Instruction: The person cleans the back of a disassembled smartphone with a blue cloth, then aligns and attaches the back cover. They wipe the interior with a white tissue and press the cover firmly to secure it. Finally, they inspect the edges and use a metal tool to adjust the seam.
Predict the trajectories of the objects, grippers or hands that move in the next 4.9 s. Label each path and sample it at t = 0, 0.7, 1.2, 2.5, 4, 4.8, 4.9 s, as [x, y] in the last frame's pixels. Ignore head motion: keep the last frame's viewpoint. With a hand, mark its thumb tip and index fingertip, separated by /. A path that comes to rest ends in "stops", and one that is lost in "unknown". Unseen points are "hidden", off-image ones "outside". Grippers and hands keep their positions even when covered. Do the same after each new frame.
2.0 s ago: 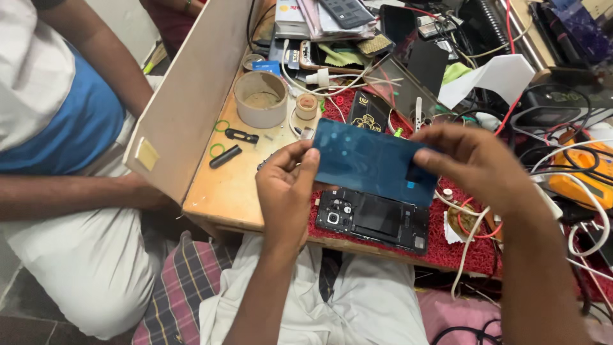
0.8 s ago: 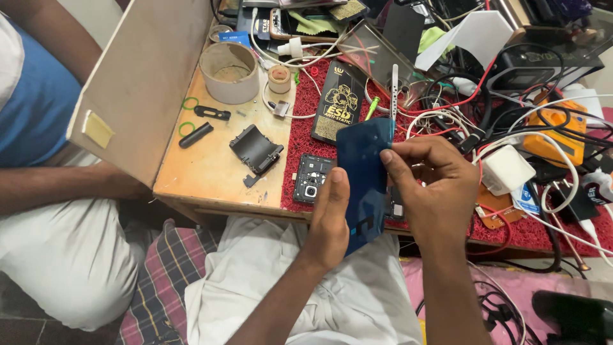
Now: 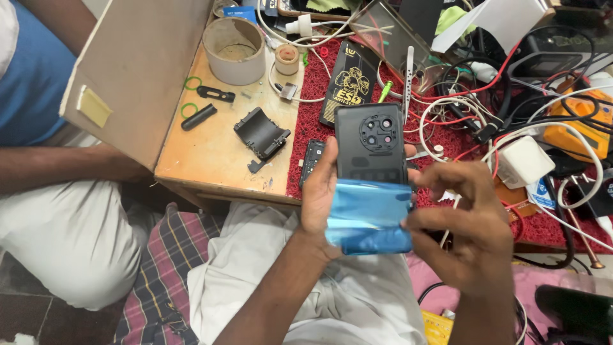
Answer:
black phone back cover: [372, 174] [337, 160] [319, 156] [340, 170] [431, 186] [385, 276] [385, 275]
blue protective film: [370, 217] [409, 286] [451, 308] [413, 80] [300, 153] stops
left hand: [328, 132]/[405, 150] [285, 128]/[349, 122] [265, 124]/[327, 112] [288, 138]/[355, 126] [382, 159]/[358, 107] [326, 275]/[358, 238] [330, 273]/[358, 234]
right hand: [402, 234]/[408, 216] outside/[492, 334] [516, 299]/[508, 283] [418, 84]/[406, 65] [512, 244]/[407, 206] [454, 313]/[436, 245] [423, 327]/[436, 249]

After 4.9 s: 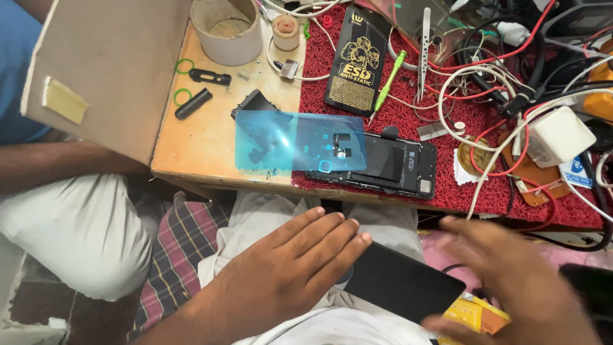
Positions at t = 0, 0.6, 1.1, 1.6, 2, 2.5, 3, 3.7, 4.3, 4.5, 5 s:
black phone back cover: [393, 281] [401, 269] [446, 262] [490, 220] [510, 173] [518, 183] [503, 192] [483, 205] [488, 209] [499, 204] [499, 207]
blue protective film: [301, 142] [301, 142] [311, 141] [192, 277] [185, 277] [179, 275] stops
black battery cover flap: [383, 158] [383, 158] [383, 158] [383, 158] [383, 158] [383, 158] [383, 158] [343, 130] [375, 151] stops
left hand: [332, 277]/[362, 236] [305, 213]/[302, 145] [278, 147]/[279, 127] [183, 268]/[177, 270] [182, 278]/[170, 268] [347, 199]/[335, 175] [364, 174]/[348, 151] [332, 148]/[307, 95] [342, 199]/[359, 158] [356, 202]/[366, 170] [371, 207]/[377, 182]
right hand: [435, 326]/[450, 243] [426, 320]/[420, 260] [468, 315]/[454, 260] [497, 278]/[508, 215] [519, 243]/[518, 185] [517, 256]/[517, 194] [507, 259]/[500, 200] [496, 263]/[493, 210] [503, 267]/[497, 214] [510, 266]/[511, 213] [514, 272]/[508, 214]

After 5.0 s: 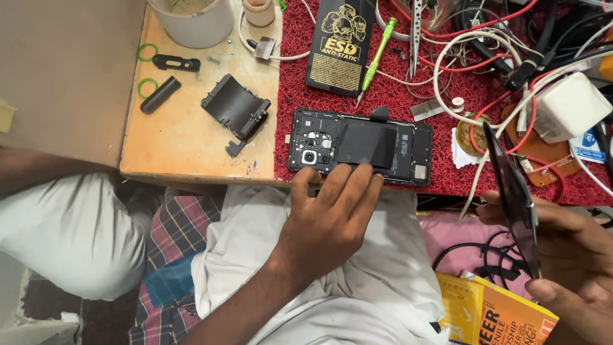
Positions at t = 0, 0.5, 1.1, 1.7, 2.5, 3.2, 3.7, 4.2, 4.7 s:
black phone back cover: [513, 201] [512, 205] [535, 143] [406, 74] [393, 87] [397, 81] [409, 82] [415, 80] [421, 77]
black battery cover flap: [367, 144] [367, 144] [352, 111] [316, 117] [328, 101] [337, 111] [383, 144] stops
left hand: [366, 205]/[371, 176] [362, 200]/[371, 171] [365, 197]/[373, 157] [358, 196]/[335, 151] [382, 187]/[343, 125] [382, 166]/[312, 88] [387, 169]/[378, 124] [396, 186]/[382, 140] [388, 173]/[378, 130]
right hand: [530, 277]/[523, 208] [531, 280]/[522, 212] [564, 223]/[500, 143] [447, 110]/[424, 72] [430, 132]/[413, 82] [433, 130]/[414, 80] [451, 125]/[426, 78] [464, 123]/[432, 76] [472, 120]/[439, 73]

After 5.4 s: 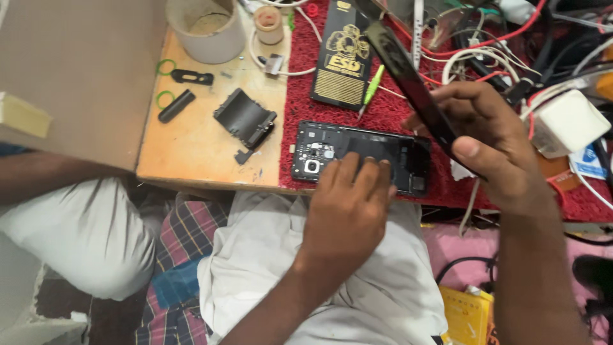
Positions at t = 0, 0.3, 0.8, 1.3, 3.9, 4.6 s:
black phone back cover: [414, 91] [382, 146] [380, 133] [437, 96] hidden [368, 137]
left hand: [394, 192]/[384, 161] [392, 213]/[380, 182] [386, 223]/[378, 179] [363, 221]/[355, 191] [304, 157]/[291, 131] [299, 161]/[291, 147]
right hand: [457, 146]/[436, 96] [416, 186]/[405, 126] [408, 168]/[402, 112] [463, 144]/[469, 89] unknown

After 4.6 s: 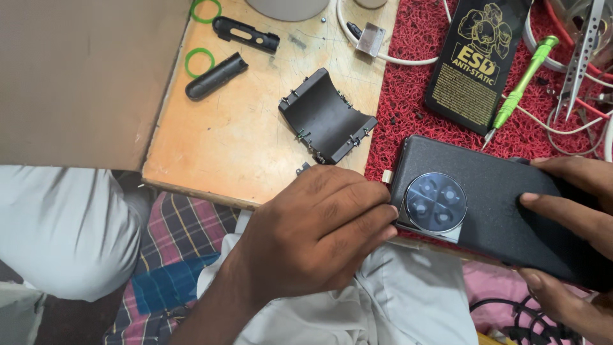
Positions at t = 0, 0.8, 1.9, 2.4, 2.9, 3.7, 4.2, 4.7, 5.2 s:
black phone back cover: [498, 211] [479, 205] outside outside outside outside outside outside hidden
small roll of white tape: [370, 2] [370, 2] [370, 2] [370, 2] [370, 2] [370, 2] outside [520, 220] outside
left hand: [396, 234]/[390, 211] [387, 228]/[388, 211] [507, 292]/[532, 263] [577, 300]/[606, 185] [400, 312]/[394, 253] [380, 292]/[376, 254] [343, 128]/[324, 83] [532, 272]/[538, 189] [603, 303]/[577, 285]
right hand: [522, 270]/[532, 192] [502, 261]/[509, 191] outside outside outside outside outside [542, 266]/[544, 230] [607, 315]/outside

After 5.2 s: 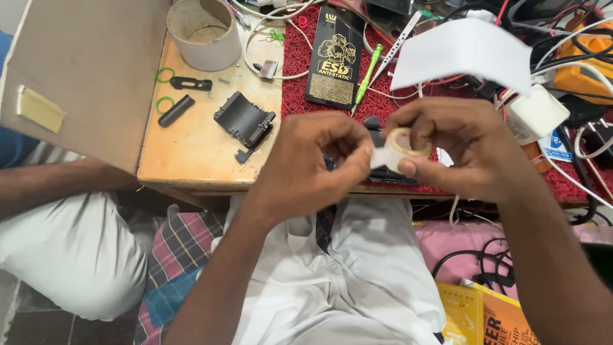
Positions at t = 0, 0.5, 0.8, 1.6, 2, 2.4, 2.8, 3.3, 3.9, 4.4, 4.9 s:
small roll of white tape: [407, 149] [413, 245] [405, 243] [389, 239] [408, 247] [437, 234] [442, 184] [429, 178] [414, 160] [404, 145] [414, 136]
small piece of white tape: [379, 156] [388, 236] [361, 238] [302, 243] [354, 244] [393, 225] [401, 188] [391, 185] hidden hidden [387, 168]
black battery cover flap: [366, 145] [366, 145] [366, 145] [366, 145] [366, 145] [366, 145] [366, 145] [366, 145] [366, 143] [367, 141] [379, 139]
left hand: [371, 153]/[366, 153] [380, 240]/[372, 234] [358, 287]/[359, 288] [291, 247]/[299, 238] [342, 255]/[348, 247] [379, 239]/[378, 216] [372, 174]/[374, 149] [374, 177]/[381, 139] [377, 165]/[378, 106] [366, 156]/[363, 96] [373, 140]/[369, 90]
right hand: [404, 172]/[424, 160] [390, 251]/[391, 236] [425, 344]/[427, 331] [364, 246]/[373, 237] [373, 258]/[379, 234] [404, 233]/[410, 227] [410, 194]/[413, 180] [400, 188]/[404, 172] [383, 179]/[395, 156] [399, 167]/[391, 139] [389, 161]/[405, 133]

